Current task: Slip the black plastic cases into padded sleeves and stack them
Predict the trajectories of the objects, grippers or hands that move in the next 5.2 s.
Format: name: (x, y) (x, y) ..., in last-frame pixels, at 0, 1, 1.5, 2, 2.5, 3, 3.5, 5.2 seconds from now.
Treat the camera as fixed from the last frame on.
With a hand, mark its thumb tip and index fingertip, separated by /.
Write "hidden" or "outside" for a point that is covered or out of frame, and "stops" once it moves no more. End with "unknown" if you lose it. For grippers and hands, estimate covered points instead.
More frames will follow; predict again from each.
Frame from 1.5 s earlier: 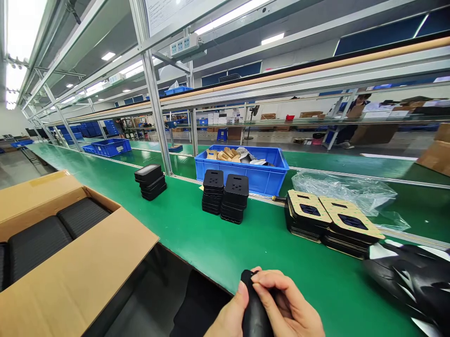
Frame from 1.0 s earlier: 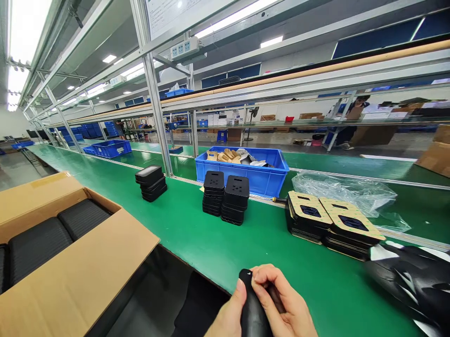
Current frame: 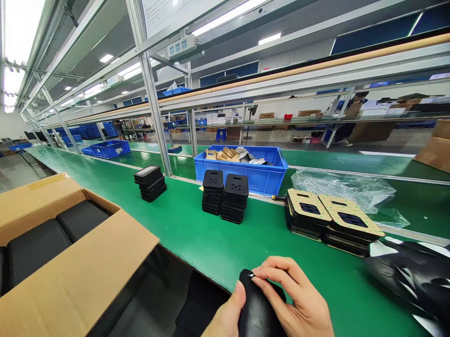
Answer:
bunch of black plastic plates: (256, 307) (250, 306) (248, 302) (245, 297) (242, 277) (220, 261) (230, 266) (214, 264)
black and white backing film: (258, 311) (252, 310) (250, 306) (246, 299) (249, 277) (241, 263) (250, 273) outside
left hand: (236, 278)/(267, 277) (234, 270)/(266, 279) (234, 268)/(270, 285) (228, 265)/(243, 253) (240, 281)/(238, 244) (224, 269)/(221, 233) (241, 283)/(232, 236) (206, 246)/(217, 237)
right hand: (260, 275)/(257, 278) (258, 272)/(258, 288) (254, 270)/(249, 274) (253, 269)/(254, 277) (251, 265)/(246, 289) (265, 265)/(255, 288) (249, 261)/(245, 285) unknown

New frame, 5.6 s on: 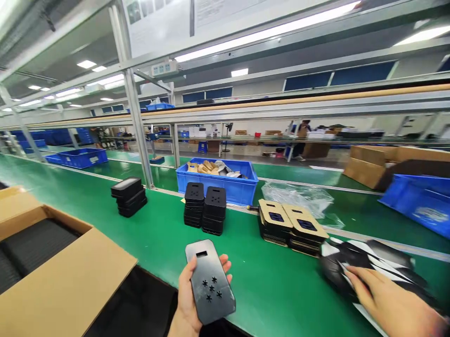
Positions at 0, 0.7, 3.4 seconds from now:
left hand: (196, 254)/(218, 253) (186, 251)/(210, 246) (138, 213)/(129, 214)

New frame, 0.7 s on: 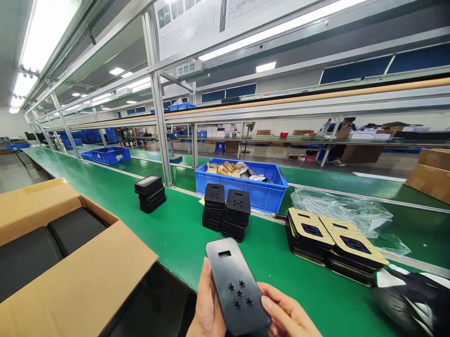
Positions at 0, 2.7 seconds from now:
stack of black padded cases: (150, 194) (163, 196)
left hand: (207, 257)/(233, 254) (158, 210)/(150, 211)

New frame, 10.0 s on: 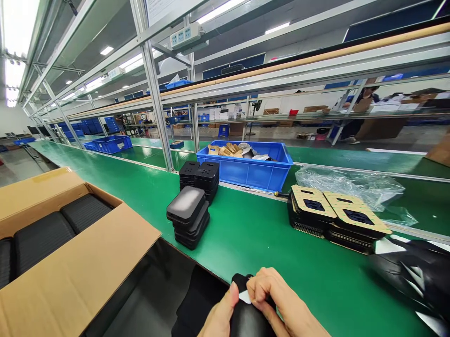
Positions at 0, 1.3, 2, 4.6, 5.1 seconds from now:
bunch of black plastic plates: (247, 314) (214, 267) (231, 271) (236, 268) (235, 268)
black and white backing film: (248, 316) (233, 266) (261, 293) hidden hidden
black perforated plastic plate: hidden (222, 269) (240, 271) stops
left hand: (240, 283)/(257, 288) (227, 277)/(223, 242) (242, 286)/(232, 241) (233, 279)/(227, 236) (241, 272)/(226, 235)
right hand: (256, 292)/(261, 309) (277, 273)/(255, 297) (280, 274)/(258, 271) unknown

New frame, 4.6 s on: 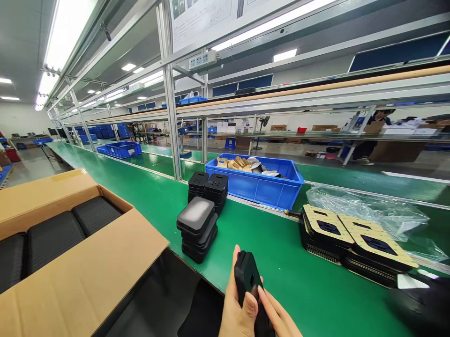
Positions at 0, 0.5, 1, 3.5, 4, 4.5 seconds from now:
bunch of black plastic plates: (248, 286) (247, 287) hidden outside outside outside
black perforated plastic plate: (253, 289) (252, 290) hidden (232, 212) stops
left hand: (247, 298)/(238, 251) (255, 291)/(236, 250) (234, 258)/(219, 231) (251, 304)/(276, 302) (254, 305)/(277, 309) (251, 302)/(277, 308)

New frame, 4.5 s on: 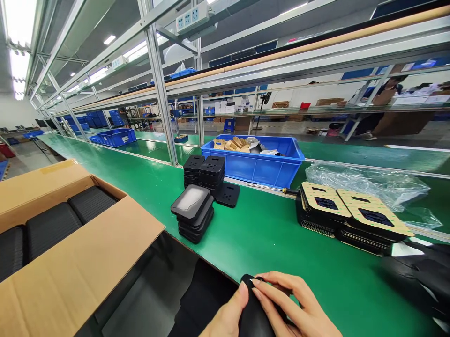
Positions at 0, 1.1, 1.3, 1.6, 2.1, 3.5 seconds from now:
bunch of black plastic plates: (253, 312) (253, 314) (248, 304) (244, 286) hidden (231, 272)
black and white backing film: (255, 315) (253, 317) (249, 302) (253, 287) (256, 283) hidden
left hand: (243, 279)/(269, 282) (252, 279)/(256, 272) (232, 274)/(244, 255) (253, 306)/(243, 250) unknown
right hand: (262, 291)/(256, 284) (259, 279)/(259, 294) (267, 285)/(269, 287) (253, 273)/(250, 301) (270, 276)/(259, 301) unknown

